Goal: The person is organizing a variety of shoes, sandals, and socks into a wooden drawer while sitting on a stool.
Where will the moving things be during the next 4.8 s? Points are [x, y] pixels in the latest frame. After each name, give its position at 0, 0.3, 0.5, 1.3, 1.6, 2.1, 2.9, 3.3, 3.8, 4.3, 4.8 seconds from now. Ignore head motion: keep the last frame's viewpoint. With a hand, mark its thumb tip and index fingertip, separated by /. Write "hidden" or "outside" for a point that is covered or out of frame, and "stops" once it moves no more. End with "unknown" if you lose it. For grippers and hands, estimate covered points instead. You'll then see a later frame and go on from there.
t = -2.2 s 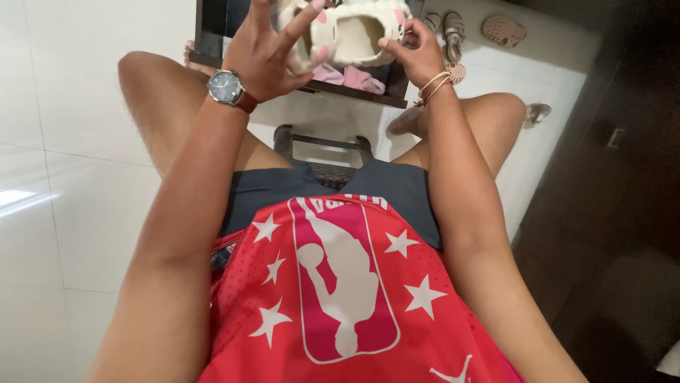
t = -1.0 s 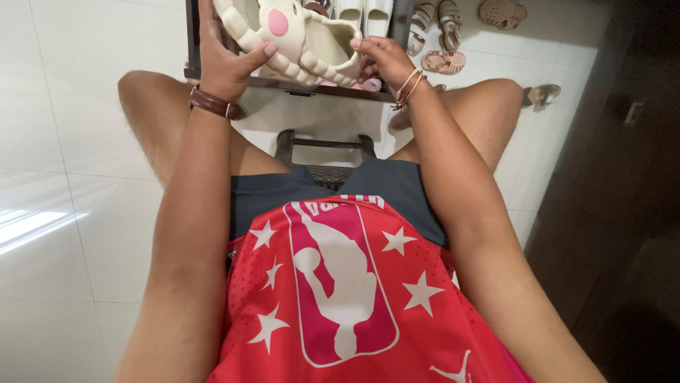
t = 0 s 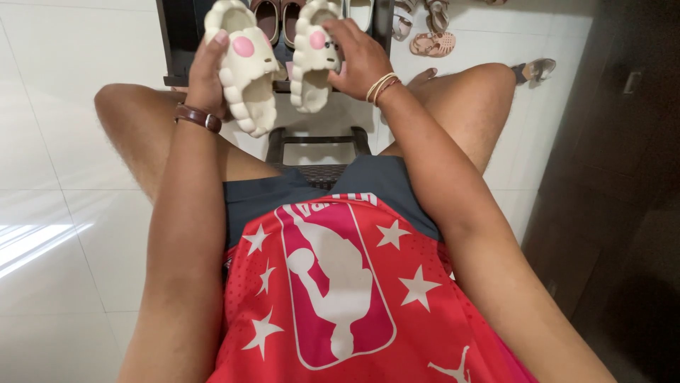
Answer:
cream scalloped slide with pink cheeks: [242, 66] [261, 76] [266, 83] [282, 96] [280, 102] [281, 108] [271, 88] [257, 74] [257, 70] [274, 66] [279, 64]
cream scalloped slide with pink-cheeked face: [314, 55] [303, 68] [308, 81] [315, 81] [314, 82] [313, 83] [292, 33] [256, 15] [250, 13] outside outside
plain white slide: [329, 16] [329, 16] [329, 16] [329, 16] [329, 16] [329, 16] [329, 16] [329, 16] outside outside outside
left hand: [223, 34]/[236, 21] [249, 42]/[259, 30] [260, 51]/[263, 35] [259, 81]/[264, 48] [264, 90]/[273, 61] [298, 105]/[290, 86] [290, 59]/[280, 27] [258, 40]/[233, 12] [252, 37]/[227, 13] [256, 26]/[232, 8] [253, 19]/[240, 6]
right hand: [329, 71]/[323, 27] [316, 85]/[293, 31] [314, 103]/[288, 39] [322, 92]/[308, 63] [324, 87]/[307, 67] [325, 84]/[306, 66] [321, 34]/outside [336, 23]/outside [319, 10]/outside [323, 2]/outside [305, 16]/outside

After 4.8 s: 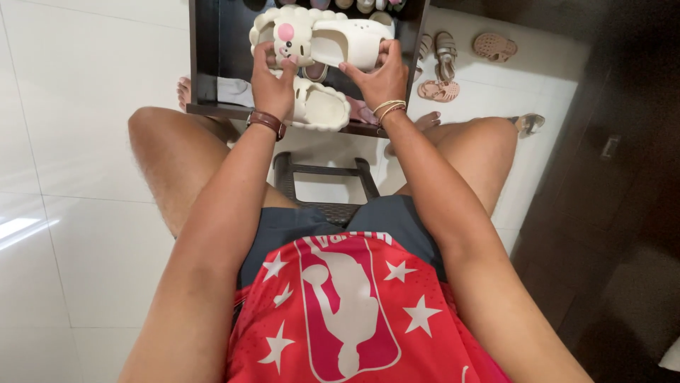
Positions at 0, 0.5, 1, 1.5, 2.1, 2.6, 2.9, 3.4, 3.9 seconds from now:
cream scalloped slide with pink cheeks: [306, 103] [295, 102] [287, 113] [293, 114] [298, 115] [300, 111] [293, 106] [297, 94] [294, 71]
cream scalloped slide with pink-cheeked face: [295, 37] [291, 34] [290, 44] [297, 48] [301, 51] [291, 49] [280, 47] [281, 38] [264, 16]
plain white slide: [353, 44] [347, 50] [340, 66] [341, 66] [342, 66] [337, 61] [321, 67] [326, 67] [304, 15]
plain white slide: [382, 19] [382, 19] [382, 19] [382, 19] [382, 19] [382, 19] [382, 19] [374, 47] [385, 30]
left hand: [287, 60]/[277, 46] [282, 52]/[274, 40] [281, 47]/[273, 33] [288, 55]/[284, 38] [292, 59]/[289, 37] [283, 56]/[275, 36] [274, 58]/[266, 38] [276, 57]/[266, 33] [279, 55]/[248, 16]
right hand: [340, 65]/[378, 55] [351, 82]/[369, 33] [345, 94]/[352, 47] [333, 85]/[349, 47] [330, 81]/[344, 46] [339, 89]/[372, 21] [371, 74]/[383, 45] [377, 48]/[373, 34] [389, 31]/outside

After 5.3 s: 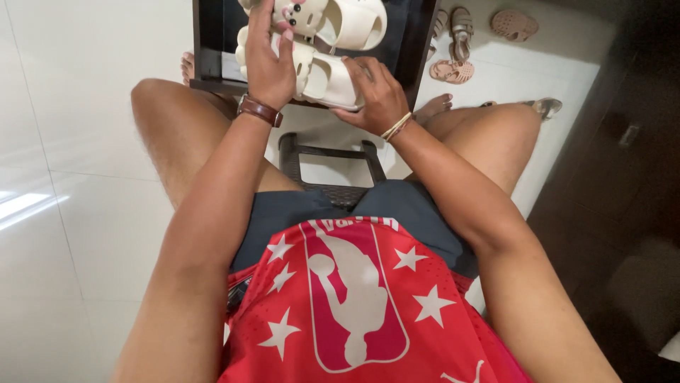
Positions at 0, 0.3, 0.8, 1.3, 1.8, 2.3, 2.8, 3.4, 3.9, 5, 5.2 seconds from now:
cream scalloped slide with pink cheeks: [295, 70] [293, 68] [287, 69] [299, 104] [301, 107] [303, 106] [304, 96] [309, 96] [309, 92] [268, 37] [249, 26]
cream scalloped slide with pink-cheeked face: [297, 13] [292, 10] [274, 9] [297, 55] [299, 61] [307, 60] [311, 45] [321, 40] [318, 33] outside outside
plain white slide: [353, 21] [356, 16] [331, 11] [334, 63] [333, 72] [338, 74] [345, 59] [358, 51] [352, 51] outside outside
plain white slide: [334, 83] [331, 80] [333, 71] [340, 99] [334, 95] [332, 97] [334, 95] [344, 103] [336, 97] outside outside
left hand: [286, 25]/outside [279, 21]/outside [264, 18]/outside [283, 70]/[282, 55] [284, 78]/[283, 61] [292, 77]/[291, 62] [294, 61]/[293, 46] [309, 55]/[308, 27] [309, 60]/[304, 21] [255, 25]/outside [233, 22]/outside
right hand: [331, 104]/[345, 59] [322, 102]/[341, 59] [327, 100]/[343, 49] [334, 125]/[341, 84] [328, 130]/[334, 89] [325, 132]/[333, 92] [341, 84]/[356, 78] [349, 71]/[370, 24] [343, 78]/[364, 24] [298, 66]/[304, 65] [309, 61]/[312, 48]

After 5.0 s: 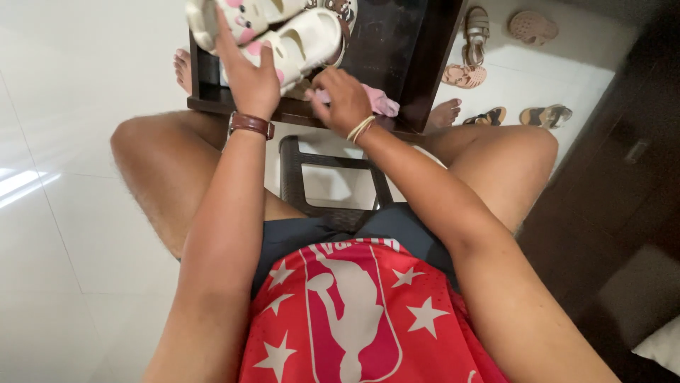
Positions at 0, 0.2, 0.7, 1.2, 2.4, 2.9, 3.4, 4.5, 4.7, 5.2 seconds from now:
cream scalloped slide with pink cheeks: [276, 60] [256, 49] [213, 40] [193, 36] [218, 27] [325, 85] [340, 97] [362, 61] [360, 64] [363, 58]
cream scalloped slide with pink-cheeked face: [240, 17] [208, 14] outside [112, 9] outside [305, 24] [330, 38] [358, 15] [359, 20] [367, 19]
plain white slide: [284, 6] [247, 1] hidden hidden hidden [353, 22] [370, 42] [391, 27] [395, 28] [402, 30]
plain white slide: [313, 36] [284, 17] outside outside outside [372, 67] [384, 89] [391, 68] [391, 68] [396, 65]
cream and brown clog: hidden hidden [291, 29] hidden hidden [239, 4] stops
cream and brown clog: [343, 19] [343, 19] [318, 17] [275, 17] hidden hidden [279, 9] stops
left hand: [262, 45]/[216, 8] [238, 44]/[182, 13] [187, 34]/[117, 9] [152, 27]/[96, 20] [181, 18]/outside [311, 54]/[286, 18] [329, 69]/[312, 33] [351, 29]/[340, 4] [349, 33]/[345, 20] [351, 34]/[355, 15]
right hand: [309, 92]/[316, 90] [318, 72]/[321, 58] [279, 52]/[302, 33] [229, 55]/[248, 25] [273, 55]/[265, 44] [336, 121]/[335, 80] [344, 124]/[346, 74] [374, 64]/[368, 47] [375, 68]/[371, 52] [386, 63]/[385, 48]

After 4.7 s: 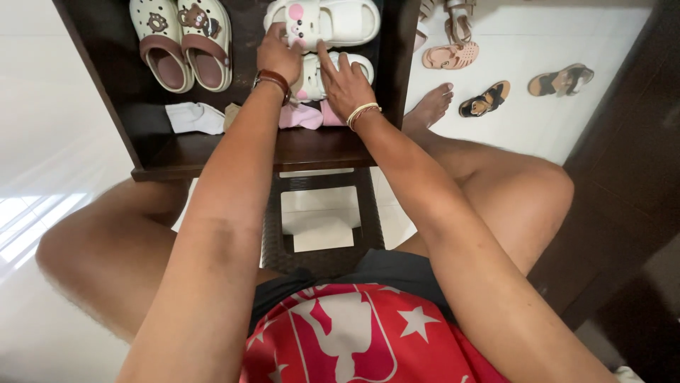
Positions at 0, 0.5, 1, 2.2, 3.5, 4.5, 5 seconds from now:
cream scalloped slide with pink cheeks: [313, 78] [316, 70] [319, 67] [297, 66] stops
plain white slide: [354, 70] [360, 66] [356, 63] [340, 67] stops
tan sandal with black cross straps: [486, 100] [486, 100] [486, 100] [486, 100] [474, 100] [488, 97] [302, 208]
tan sandal with black cross straps: [560, 81] [560, 81] [560, 81] [560, 81] [519, 91] [567, 30] [332, 152]
left hand: [295, 42]/[288, 26] [297, 45]/[296, 20] [295, 84]/[291, 22] [449, 90]/[465, 77] [449, 103]/[451, 91] [462, 153]/[469, 131] [297, 245]/[296, 245]
right hand: [332, 79]/[324, 60] [344, 70]/[339, 53] [348, 70]/[345, 47] unknown

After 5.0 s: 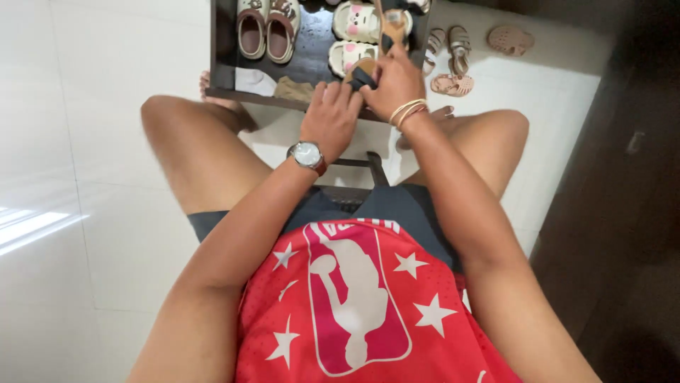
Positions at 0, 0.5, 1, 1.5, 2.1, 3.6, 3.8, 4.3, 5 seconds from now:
tan sandal with black cross straps: [363, 74] [343, 91] [350, 98] [341, 95] [321, 113] [332, 108] [332, 109] [332, 106] [325, 118]
tan sandal with black cross straps: [395, 23] [393, 58] [401, 85] [395, 75] [374, 107] [348, 124] [346, 125] [347, 120] [343, 101]
left hand: [355, 103]/[352, 107] [341, 114]/[340, 113] [338, 114]/[332, 117] [323, 112]/[316, 110] [308, 106]/[316, 111] [330, 128]/[335, 133] [329, 129]/[337, 132] [341, 121]/[339, 121] [338, 122]/[331, 120]
right hand: [369, 87]/[378, 86] [360, 96]/[366, 99] [370, 98]/[374, 105] [357, 101]/[364, 105] [366, 87]/[386, 84] [362, 122]/[359, 115] [349, 120]/[358, 120] [351, 109]/[354, 115] [338, 114]/[344, 116]

